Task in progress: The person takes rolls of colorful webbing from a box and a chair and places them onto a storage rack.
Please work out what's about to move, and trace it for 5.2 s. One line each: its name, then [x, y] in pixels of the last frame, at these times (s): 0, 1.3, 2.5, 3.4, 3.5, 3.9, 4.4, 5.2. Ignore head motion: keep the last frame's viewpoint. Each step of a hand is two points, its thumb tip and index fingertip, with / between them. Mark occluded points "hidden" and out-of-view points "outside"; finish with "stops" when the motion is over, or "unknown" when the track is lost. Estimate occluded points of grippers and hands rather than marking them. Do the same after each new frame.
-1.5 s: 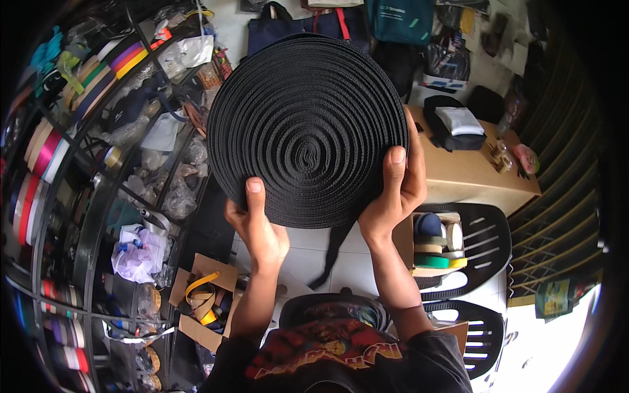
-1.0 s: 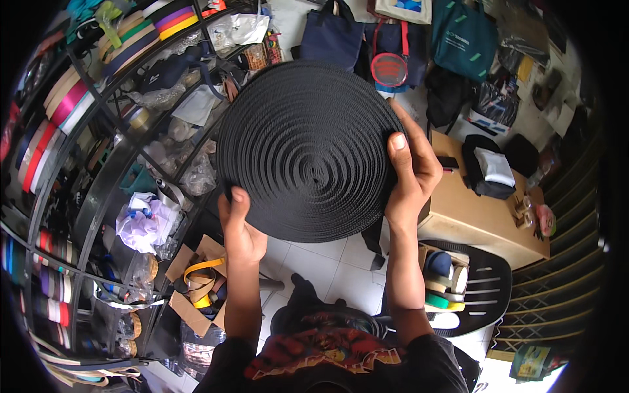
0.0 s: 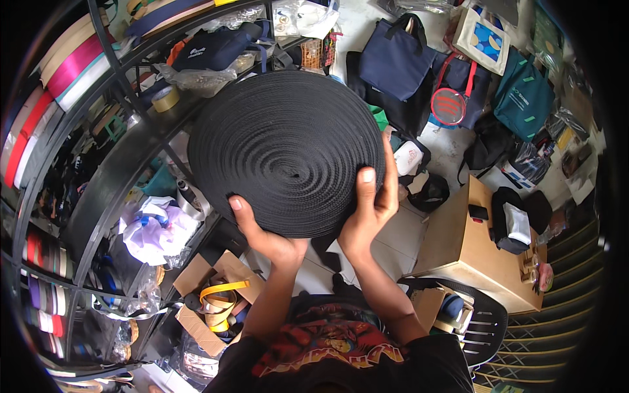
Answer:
large ribbed black webbing roll: [287, 157] [343, 82] [288, 131] [117, 226] [111, 247] [31, 214] hidden hidden
left hand: [229, 199]/[246, 165] [279, 158]/[271, 132] [245, 183]/[218, 182] [142, 317]/[121, 288] [126, 324]/[111, 294] [29, 269]/[28, 243] unknown
right hand: [371, 167]/[388, 136] [419, 75]/[399, 60] [334, 93]/[324, 65] [171, 173]/[171, 141] [142, 178]/[144, 150] [44, 212]/[50, 138] unknown

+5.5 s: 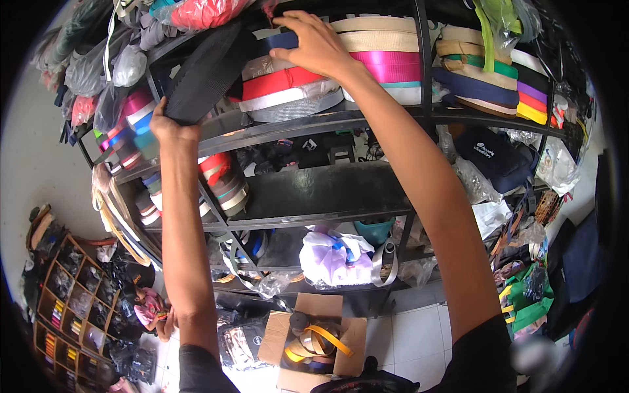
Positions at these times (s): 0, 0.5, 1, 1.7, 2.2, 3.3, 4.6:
large ribbed black webbing roll: [208, 74] [227, 125] [207, 185] [200, 94] [206, 80] [275, 22] [258, 34]
left hand: [162, 99]/[174, 87] [157, 102]/[177, 98] [141, 126]/[165, 127] [140, 108]/[152, 92] [166, 104]/[180, 100] [222, 13]/[236, 24] [336, 356]/[338, 352]
right hand: [273, 51]/[277, 19] [254, 32]/[244, 29] [252, 92]/[237, 92] [285, 64]/[266, 71] [231, 48]/[260, 37] [277, 12]/[323, 12] [355, 361]/[355, 356]

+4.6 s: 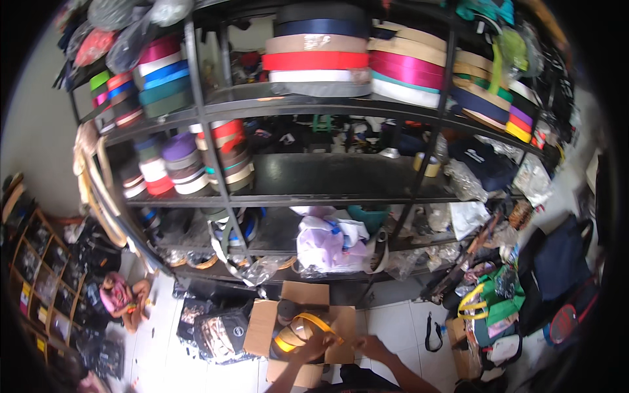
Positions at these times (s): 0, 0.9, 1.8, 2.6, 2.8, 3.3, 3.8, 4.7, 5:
left hand: [331, 342]/[332, 339] outside [273, 383]/[273, 380] outside outside outside outside outside unknown
right hand: [351, 347]/[350, 342] outside outside outside outside outside outside outside unknown

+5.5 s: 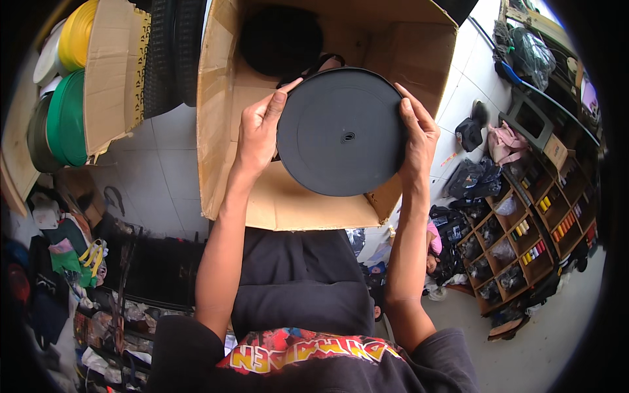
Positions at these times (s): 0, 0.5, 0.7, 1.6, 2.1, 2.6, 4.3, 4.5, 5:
smooth black webbing roll: [343, 133] [357, 144] [370, 146] [378, 365] outside outside outside outside outside
left hand: [285, 89]/[300, 83] [293, 121]/[292, 109] [300, 134]/[294, 118] [244, 302]/[249, 211] [167, 378]/[144, 372] outside outside outside outside
right hand: [405, 99]/[400, 88] [419, 118]/[413, 106] [433, 123]/[427, 111] [430, 278]/[441, 177] outside unknown

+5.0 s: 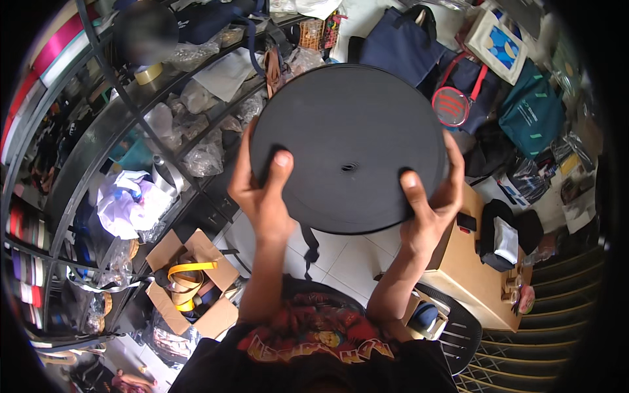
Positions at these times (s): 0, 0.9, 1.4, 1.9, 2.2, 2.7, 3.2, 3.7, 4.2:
smooth black webbing roll: [349, 149] [228, 103] [260, 94] [268, 75] [239, 74] [215, 77] [227, 53] [218, 58] [225, 57]
left hand: [290, 153]/[262, 121] [189, 122]/[168, 119] [213, 111]/[204, 102] [226, 113]/[214, 107] [191, 104]/[170, 100] [172, 123]/[166, 117] [180, 125]/[172, 116] [184, 132]/[176, 127] [186, 136]/[175, 135]
right hand: [409, 172]/[444, 133] [259, 105]/[298, 67] [292, 86]/[313, 66] [294, 83]/[327, 67] [279, 70]/[290, 39] [245, 83]/[272, 46] [264, 43]/[299, 20] [256, 51]/[273, 34] [265, 53]/[286, 35]

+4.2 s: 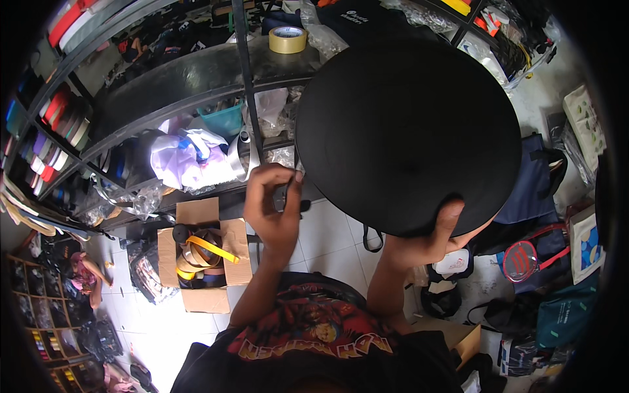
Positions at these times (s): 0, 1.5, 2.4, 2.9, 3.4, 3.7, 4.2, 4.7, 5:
smooth black webbing roll: [408, 139] [421, 149] [434, 156] [439, 135] [382, 122] [354, 121] [322, 141] [357, 118] [368, 110]
left hand: [297, 179]/[286, 173] [284, 163]/[291, 149] [265, 144]/[264, 122] [331, 164]/[331, 137] [304, 133]/[309, 115] [295, 111]/[306, 94] [268, 132]/[273, 119] [273, 110]/[269, 83] [268, 117]/[258, 83]
right hand: [459, 202]/[481, 169] [473, 213]/[511, 184] [487, 207]/[514, 179] [488, 199]/[512, 182] [383, 181]/[450, 196] [350, 165]/[431, 129] [333, 186]/[396, 169] [396, 176]/[446, 170] [402, 184]/[443, 191]

